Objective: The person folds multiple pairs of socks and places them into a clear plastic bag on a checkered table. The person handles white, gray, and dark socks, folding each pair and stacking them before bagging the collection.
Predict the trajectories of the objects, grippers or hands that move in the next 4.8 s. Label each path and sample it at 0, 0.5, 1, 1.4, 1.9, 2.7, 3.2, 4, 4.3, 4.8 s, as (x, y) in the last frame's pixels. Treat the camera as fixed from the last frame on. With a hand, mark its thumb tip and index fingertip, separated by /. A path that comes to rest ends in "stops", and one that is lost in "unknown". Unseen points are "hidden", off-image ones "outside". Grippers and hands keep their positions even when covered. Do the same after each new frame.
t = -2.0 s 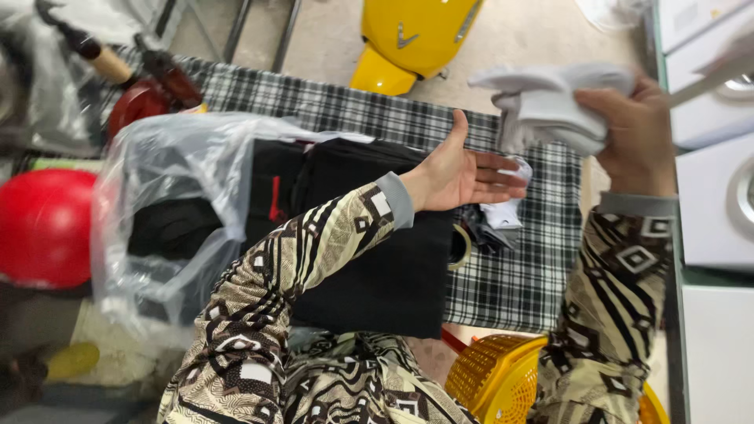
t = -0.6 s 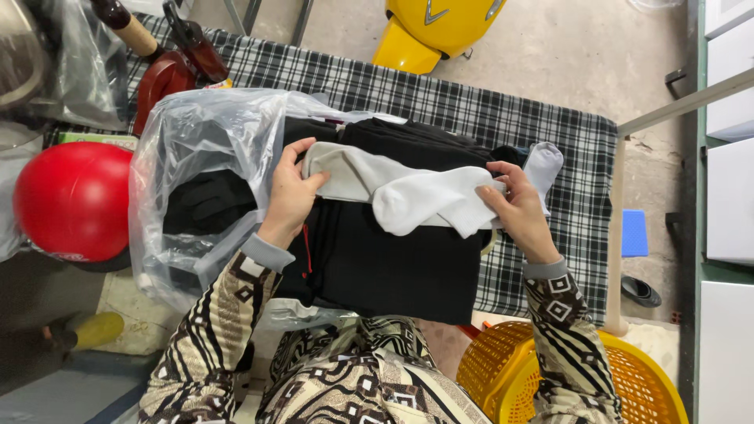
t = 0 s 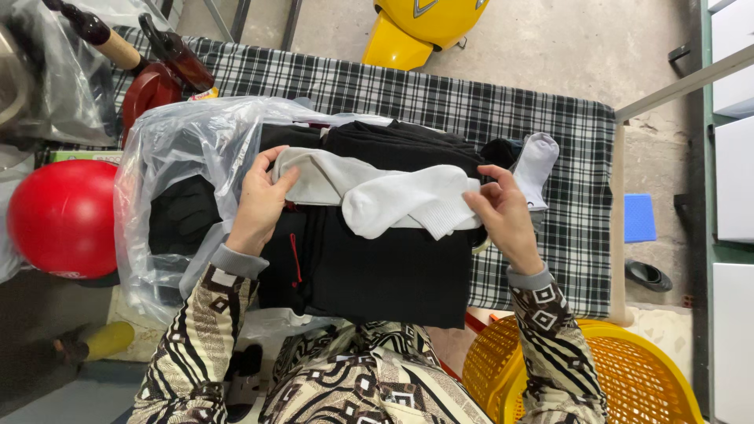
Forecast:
long white crew sock with black swoosh: (348, 179) (350, 186) (404, 208) stops
white ankle sock with black swoosh: (534, 168) (534, 168) (534, 168) (519, 174) (546, 162) (409, 214) (408, 214) (384, 266) (383, 266) (394, 282)
left hand: (297, 171)/(288, 148) (359, 217)/(339, 203) (360, 195)/(348, 148) (438, 170)/(438, 151) (484, 169)/(505, 116) (364, 230)/(360, 196) (381, 224)/(375, 175) (358, 248)/(341, 230) (348, 252)/(338, 236) (439, 253)/(449, 234)
right hand: (473, 192)/(483, 168) (444, 215)/(466, 191) (470, 211)/(486, 191) (523, 203)/(528, 215) (573, 155)/(584, 140) (475, 209)/(469, 190) (459, 218)/(459, 208) (443, 261)/(465, 245) (440, 259)/(462, 249) (531, 222)/(545, 232)

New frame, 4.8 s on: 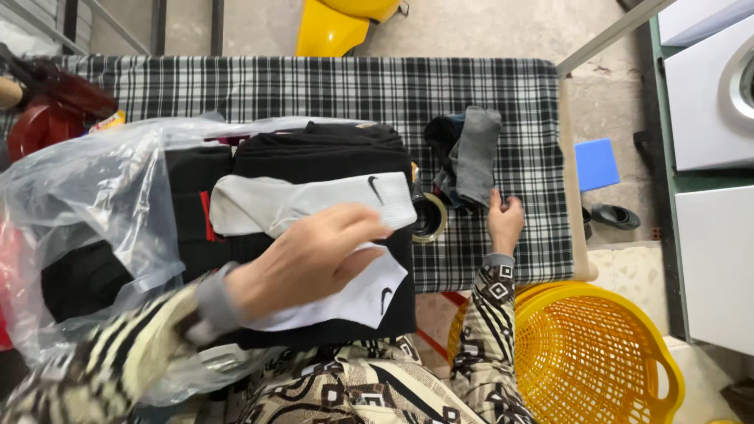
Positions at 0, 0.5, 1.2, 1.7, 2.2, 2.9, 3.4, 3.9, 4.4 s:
dark gray sock with red logo: (476, 155) (476, 155) (477, 140) (481, 134) (504, 101) (326, 259) (345, 275) (334, 274) (355, 280)
left hand: (372, 252)/(379, 231) (462, 136)/(461, 129) (458, 135)/(458, 129) (451, 123)/(452, 116) (442, 103)/(445, 77) (293, 262)/(294, 236) (304, 318)/(308, 298) (277, 273)/(268, 271) (351, 320)/(343, 256)
right hand: (490, 186)/(507, 193) (482, 170)/(491, 174) (476, 169)/(489, 171) (501, 146)/(502, 141) (525, 83)/(519, 72) (429, 224)/(421, 206) (431, 313)/(425, 299) (419, 263)/(422, 247) (362, 323)/(361, 262)

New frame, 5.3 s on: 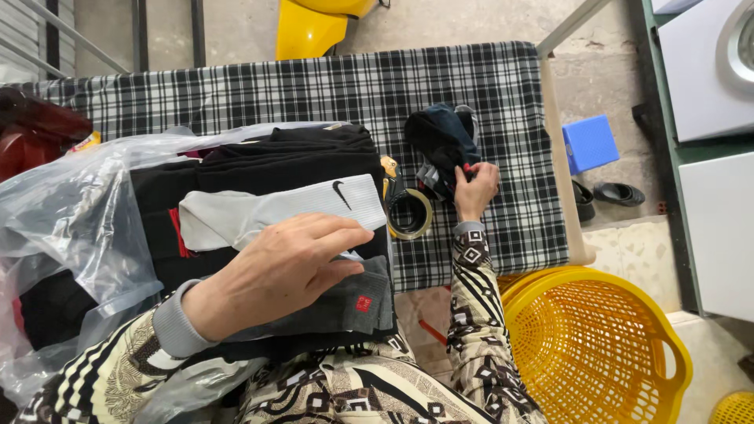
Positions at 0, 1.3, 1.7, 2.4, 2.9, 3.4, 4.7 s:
blue striped sock: (451, 127) (364, 85) (317, 180) (296, 185) (304, 210) stops
black sock with red logo: (438, 144) (402, 157) (325, 220) (312, 222) (320, 291) (325, 274) (325, 274)
white ankle sock with black swoosh: hidden hidden (428, 173) (428, 173) (428, 173) (428, 173) (470, 147)
left hand: (357, 272)/(366, 237) (322, 193)/(344, 121) (293, 213)/(286, 179) (257, 232)/(234, 225) (246, 279)/(222, 262) (303, 345)/(302, 280) (350, 281)/(343, 214)
right hand: (460, 168)/(475, 170) (442, 128)/(424, 85) (368, 195)/(368, 167) (366, 196)/(368, 172) (392, 259)/(395, 255) (350, 331)/(343, 272) (460, 178)/(461, 174)

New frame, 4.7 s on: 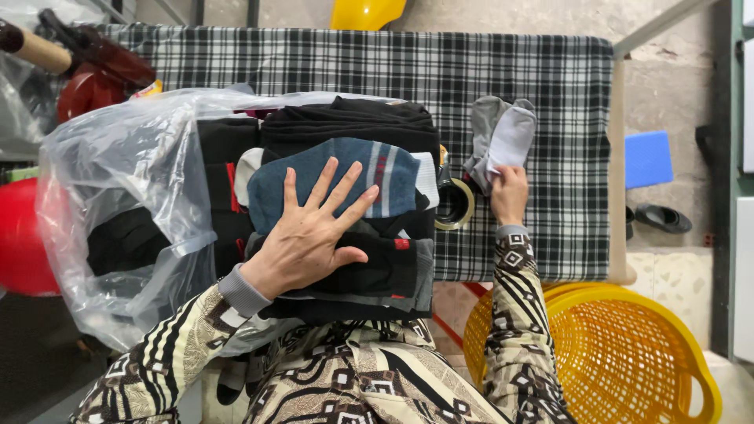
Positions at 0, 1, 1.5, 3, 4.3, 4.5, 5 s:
white ankle sock with black swoosh: (510, 141) (391, 177) (309, 263) (341, 274) stops
light gray sock with red logo: (485, 124) (485, 124) (485, 124) (509, 143) (517, 131) (527, 78) (402, 28)
left hand: (369, 258)/(371, 190) (323, 164)/(316, 120) (259, 275)/(270, 247) (288, 258)/(285, 215) (286, 228)/(288, 207) (292, 242)/(294, 211) (157, 210)/(144, 195)
right hand: (494, 173)/(496, 169) (458, 195)/(458, 177) (377, 317)/(368, 278) (510, 172)/(505, 187) (526, 137)/(545, 135) (570, 80)/(586, 50) (500, 6)/outside

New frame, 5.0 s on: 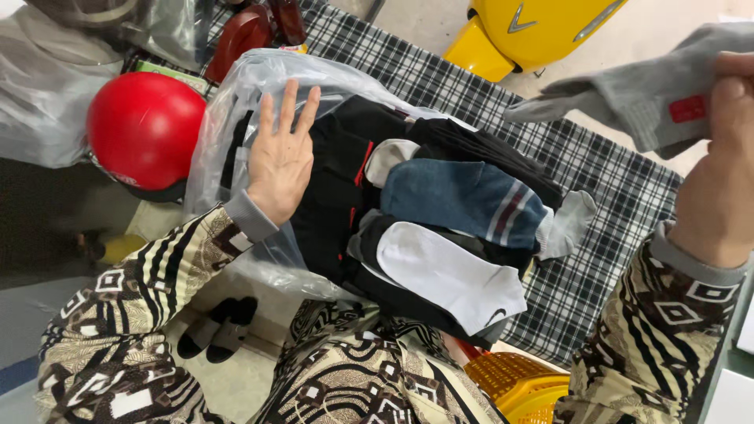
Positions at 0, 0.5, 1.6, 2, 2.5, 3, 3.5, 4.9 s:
light gray sock with red logo: (636, 94) (506, 110) (487, 179) (485, 180) (480, 185) (484, 183) (484, 182) (470, 273)
light gray sock with red logo: hidden hidden (447, 206) (451, 208) (503, 197) stops
left hand: (297, 155)/(291, 139) (434, 160)/(439, 63) (431, 173)/(424, 146) (444, 167)/(449, 129) (428, 223)/(471, 194) (450, 183)/(468, 147) (458, 158)/(453, 139) (438, 282)/(464, 231)
right hand: (727, 109)/(705, 93) (556, 117)/(544, 101) (529, 208)/(540, 212) (532, 208)/(539, 215) (520, 209)/(535, 198) (526, 207)/(539, 206) (531, 199)/(542, 196) (489, 299)/(513, 267)

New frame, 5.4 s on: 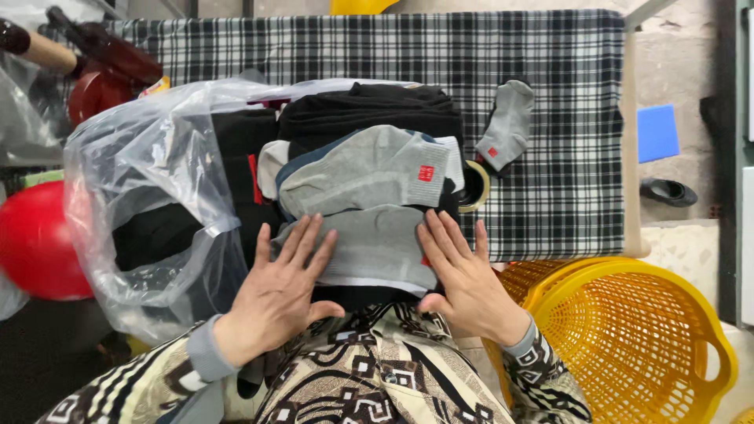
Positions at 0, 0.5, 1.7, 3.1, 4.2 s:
light gray sock with red logo: (505, 124) (512, 129) (493, 62) (356, 175) (356, 175)
black sock with red logo: hidden hidden (539, 162) (495, 140) (411, 237)
left hand: (348, 311)/(333, 227) (517, 171)/(508, 159) (408, 9)/(455, 39) (343, 229)/(339, 163) (387, 242)/(382, 199)
right hand: (429, 301)/(431, 229) (478, 176)/(484, 162) (595, 78)/(590, 66) (501, 161)/(511, 168) (491, 228)/(506, 174)

